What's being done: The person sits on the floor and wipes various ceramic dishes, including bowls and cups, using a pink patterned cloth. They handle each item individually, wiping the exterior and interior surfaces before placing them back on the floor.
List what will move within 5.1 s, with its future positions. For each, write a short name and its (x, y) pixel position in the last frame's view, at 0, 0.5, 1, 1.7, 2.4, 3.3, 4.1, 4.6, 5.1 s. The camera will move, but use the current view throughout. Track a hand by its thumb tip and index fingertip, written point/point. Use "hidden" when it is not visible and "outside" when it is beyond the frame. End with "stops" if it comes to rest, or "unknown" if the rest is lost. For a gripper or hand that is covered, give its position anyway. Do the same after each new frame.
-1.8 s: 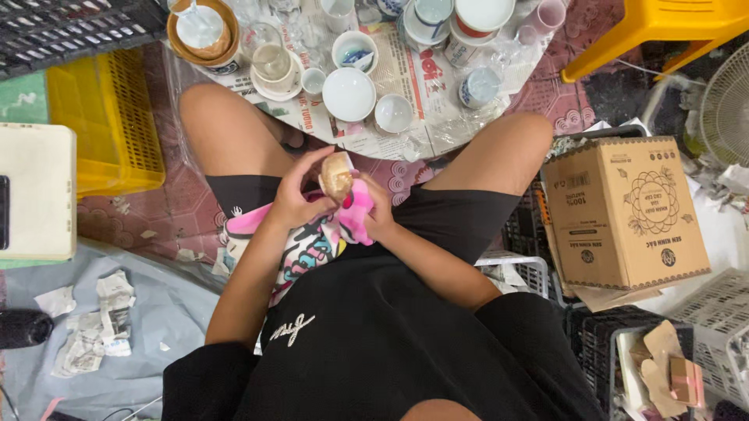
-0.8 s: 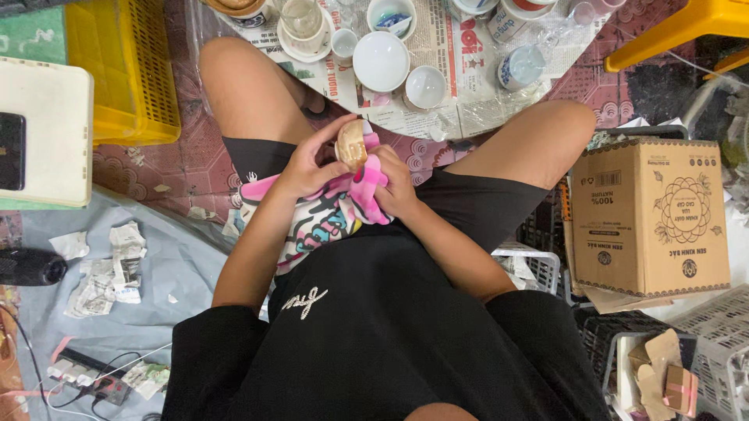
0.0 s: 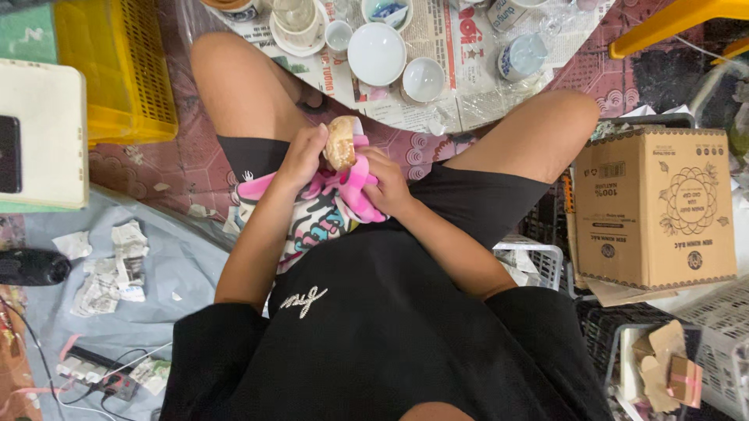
tan ceramic cup with white interior: (342, 141) (344, 134) (349, 128) (368, 125) (378, 142) (365, 142) (361, 146) (359, 159) (357, 158)
pink patterned cloth: (337, 199) (338, 195) (340, 193) (355, 181) (362, 198) (350, 201) (346, 198) (342, 207) (340, 208)
left hand: (323, 127)/(338, 149) (334, 136)/(345, 114) (351, 157)/(352, 109) (349, 126)/(358, 112) (360, 171)/(367, 125) (359, 175)/(358, 119) (358, 178)/(357, 128) (332, 165)/(357, 139) (346, 168)/(364, 143)
right hand: (361, 178)/(351, 164) (360, 170)/(350, 159) (363, 153)/(356, 142) (383, 160)/(377, 132) (384, 169)/(380, 152) (374, 176)/(368, 160) (362, 180)/(361, 160) (358, 202)/(361, 176) (362, 192)/(358, 177)

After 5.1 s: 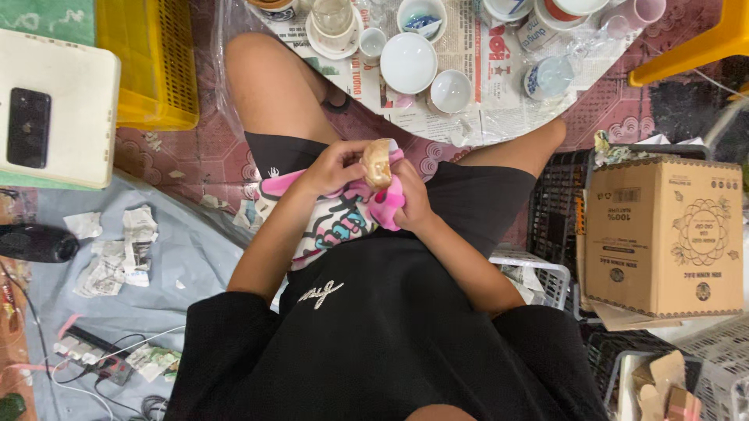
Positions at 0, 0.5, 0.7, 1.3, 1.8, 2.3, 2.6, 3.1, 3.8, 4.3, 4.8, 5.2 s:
tan ceramic cup with white interior: (378, 163) (383, 163) (375, 162) (378, 157) (388, 154) (391, 156) (387, 156) (379, 157) (398, 154) (373, 157) (379, 164) (365, 147)
pink patterned cloth: (357, 210) (365, 209) (359, 212) (363, 209) (365, 206) (367, 206) (365, 205) (357, 209) (362, 210) (363, 211) (393, 193) (378, 192)
left hand: (367, 172)/(385, 149) (357, 170)/(386, 139) (358, 156)/(385, 140) (379, 187)/(380, 132) (375, 165)/(389, 141) (388, 182)/(392, 130) (364, 152)/(382, 137) (373, 169)/(385, 135) (380, 175)/(398, 156) (380, 182)/(380, 130) (385, 195)/(375, 138) (368, 182)/(364, 123)
right hand: (380, 197)/(377, 181) (380, 197)/(388, 176) (383, 195)/(382, 178) (380, 192)/(384, 180) (393, 190)/(392, 174) (395, 187)/(397, 172) (393, 189)/(392, 172) (384, 193)/(380, 177) (384, 188)/(389, 160) (382, 197)/(372, 175) (385, 175)/(383, 158) (384, 181)/(376, 177)

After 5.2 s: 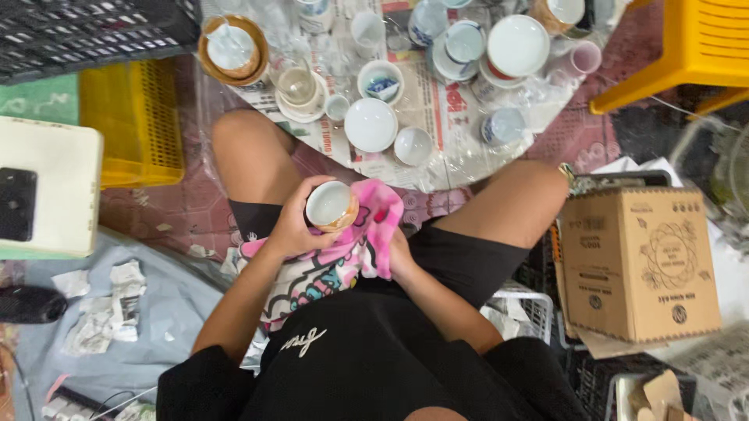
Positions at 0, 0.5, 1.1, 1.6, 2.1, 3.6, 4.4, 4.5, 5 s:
tan ceramic cup with white interior: (331, 206) outside outside outside outside hidden hidden hidden hidden
pink patterned cloth: (357, 234) (341, 243) (349, 236) (348, 242) (334, 245) (365, 243) (325, 245) (321, 245) (333, 245)
shallow blue-and-white footed dish: (517, 46) (517, 46) (517, 46) (517, 46) (517, 46) (321, 243) (349, 233) (355, 224) (346, 211)
left hand: (341, 234)/(333, 178) (364, 11)/outside outside outside unknown
right hand: (361, 224)/(355, 220) (366, 231)/(353, 206) (360, 232)/(350, 212) (360, 236)/(351, 216) (357, 236)/(344, 219) (391, 228)/(359, 219) (357, 245)/(358, 236) (363, 241)/(367, 226) (372, 215)/(368, 212)

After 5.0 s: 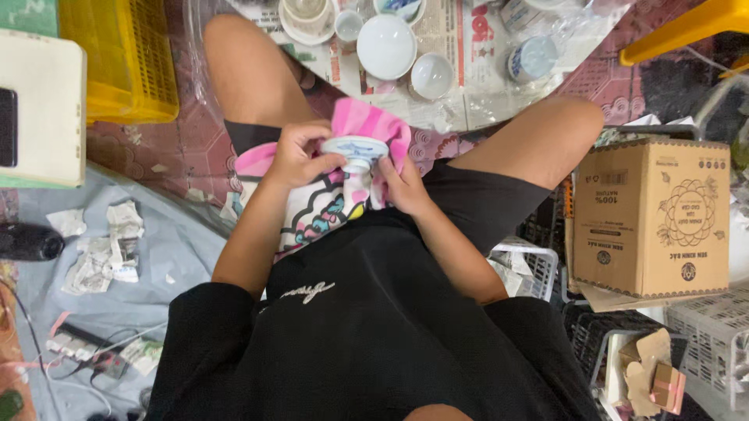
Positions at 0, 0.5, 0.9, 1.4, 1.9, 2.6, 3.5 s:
shallow blue-and-white footed dish: (355, 152) (346, 147) (351, 154) (341, 177) (341, 141) (344, 146) (344, 150)
left hand: (343, 162)/(335, 148) (335, 157)/(330, 113) (346, 157)/(344, 128) (331, 147)/(320, 152) (339, 125)/(338, 115) (346, 130)/(348, 129) (336, 125)/(339, 126)
right hand: (382, 158)/(377, 155) (414, 161)/(388, 153) (369, 179)/(365, 162) (369, 183)/(364, 166) (372, 152)/(366, 136) (357, 161)/(363, 138) (366, 151)/(368, 132)

